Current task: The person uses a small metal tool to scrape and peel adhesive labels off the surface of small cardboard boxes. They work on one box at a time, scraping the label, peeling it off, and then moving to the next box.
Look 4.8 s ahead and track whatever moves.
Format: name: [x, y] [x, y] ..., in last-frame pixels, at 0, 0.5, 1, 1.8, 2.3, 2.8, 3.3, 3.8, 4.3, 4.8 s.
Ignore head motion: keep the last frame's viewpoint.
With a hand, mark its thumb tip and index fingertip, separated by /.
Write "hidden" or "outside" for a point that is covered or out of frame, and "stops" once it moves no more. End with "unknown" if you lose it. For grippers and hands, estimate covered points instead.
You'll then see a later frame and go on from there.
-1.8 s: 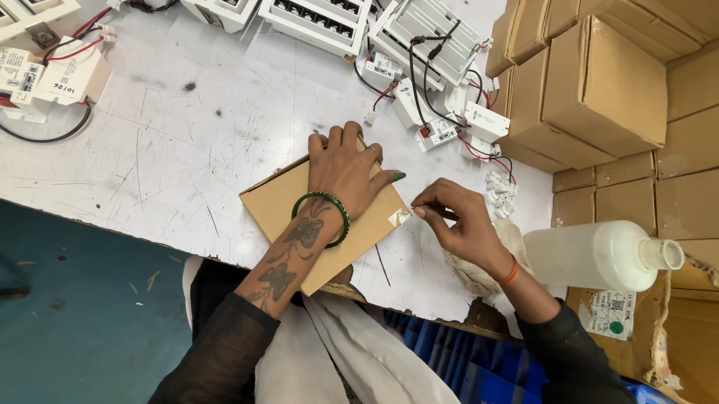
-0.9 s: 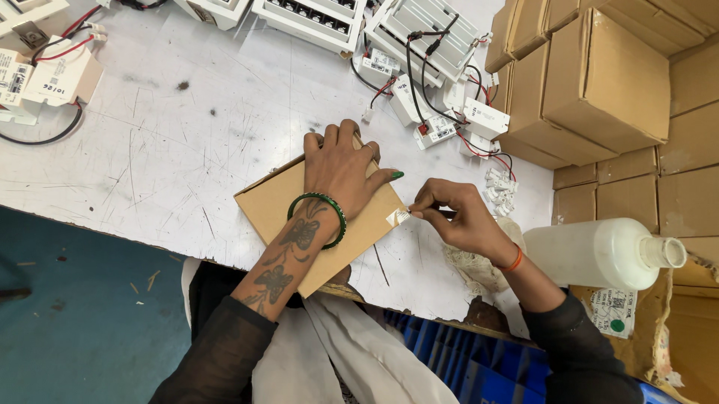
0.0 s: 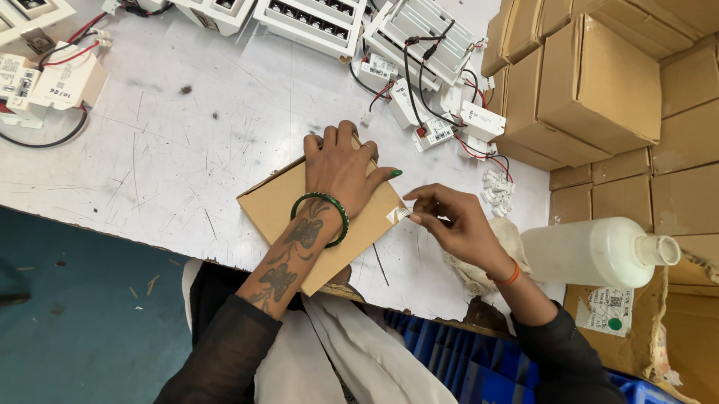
small brown cardboard box: [322, 215] [321, 216] [321, 213] [328, 219] [324, 219] [324, 219] [321, 221] [333, 211] [364, 195] [360, 194]
thin metal scraper blade: [430, 217] [424, 220] [443, 224] [459, 221] [432, 220] [429, 226] [421, 227] [425, 217] [410, 236] [393, 234]
left hand: [394, 173]/[370, 159] [392, 169]/[367, 154] [389, 166]/[365, 151] [378, 187]/[370, 154] [360, 241]/[344, 207] [394, 223]/[389, 222] [384, 221]/[376, 216] [308, 208]/[273, 160] [344, 156]/[348, 124] [346, 157]/[352, 128]
right hand: [413, 217]/[409, 202] [403, 219]/[403, 215] [425, 223]/[427, 218] [437, 222]/[439, 214] [424, 219]/[412, 196] [412, 230]/[406, 209] [408, 231]/[410, 228] [410, 220]/[408, 213] [387, 245]/[384, 239] [380, 243]/[369, 239]

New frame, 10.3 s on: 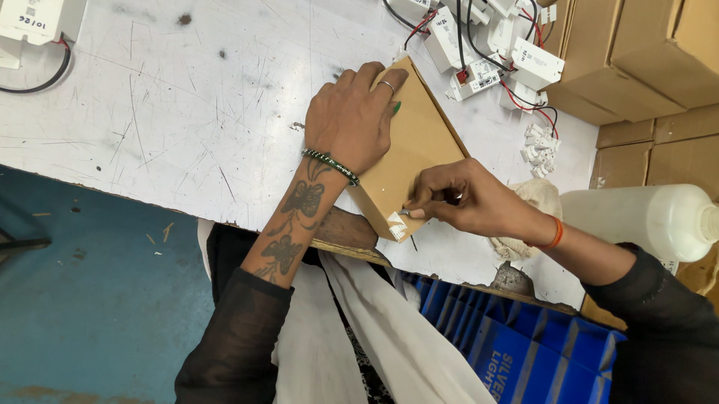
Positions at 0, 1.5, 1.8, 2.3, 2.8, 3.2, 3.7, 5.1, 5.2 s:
thin metal scraper blade: [434, 202] [433, 202] [434, 201] [445, 208] [453, 213] stops
right hand: [417, 213]/[416, 214] [420, 216]/[422, 215] [418, 216]/[423, 216] [429, 232]/[434, 228] [430, 222]/[429, 220] [427, 221]/[429, 218] stops

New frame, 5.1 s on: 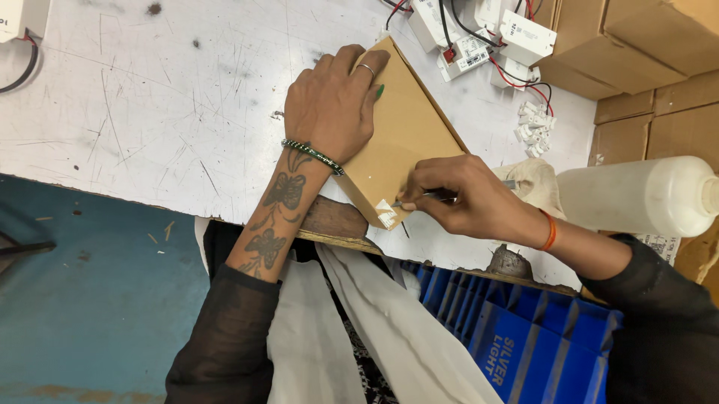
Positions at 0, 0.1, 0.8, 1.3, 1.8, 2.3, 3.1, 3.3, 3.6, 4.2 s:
right hand: [410, 203]/[411, 202] [408, 205]/[411, 203] [412, 202]/[408, 203] [414, 204]/[409, 205] [409, 212]/[417, 206] [412, 206]/[415, 203] [406, 199]/[411, 198] [404, 199]/[412, 199] [390, 202]/[412, 200] [407, 226]/[428, 218]

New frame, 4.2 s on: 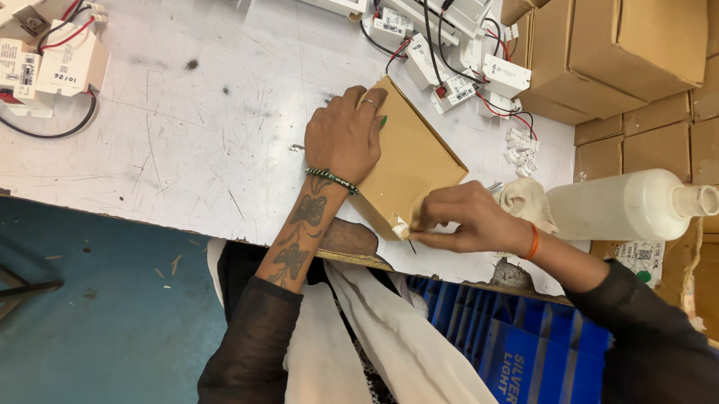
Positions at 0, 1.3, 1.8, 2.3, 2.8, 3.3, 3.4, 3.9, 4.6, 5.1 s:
small brown cardboard box: [391, 159] [392, 159] [391, 159] [392, 160] [393, 161] [394, 160] [394, 160] [393, 159] [380, 174] [401, 198]
thin metal scraper blade: [447, 210] [434, 203] [437, 202] [440, 201] [445, 202] [461, 209] [456, 208] [447, 206] [436, 204] [449, 177]
left hand: [379, 120]/[380, 94] [379, 120]/[382, 93] [379, 119]/[380, 93] [379, 119]/[381, 94] [379, 119]/[381, 95] [380, 119]/[382, 95] [380, 120]/[382, 95] [379, 119]/[382, 94] [380, 117]/[387, 99] [358, 217]/[347, 176]
right hand: [416, 236]/[434, 229] [405, 221]/[414, 216] [413, 215]/[415, 211] [406, 221]/[414, 211] [406, 235]/[426, 226] [429, 223]/[438, 219] [423, 221]/[434, 218] [416, 218]/[417, 216] [412, 214]/[412, 210] [427, 177]/[428, 173]

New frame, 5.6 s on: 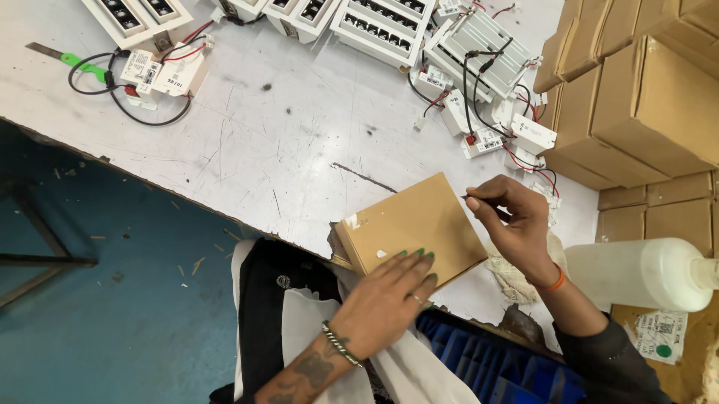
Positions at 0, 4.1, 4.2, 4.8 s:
small brown cardboard box: [413, 236] [425, 245] [425, 245] [381, 256]
thin metal scraper blade: [490, 205] [455, 198] stops
right hand: [469, 202]/[473, 199] [444, 196]/[440, 194] stops

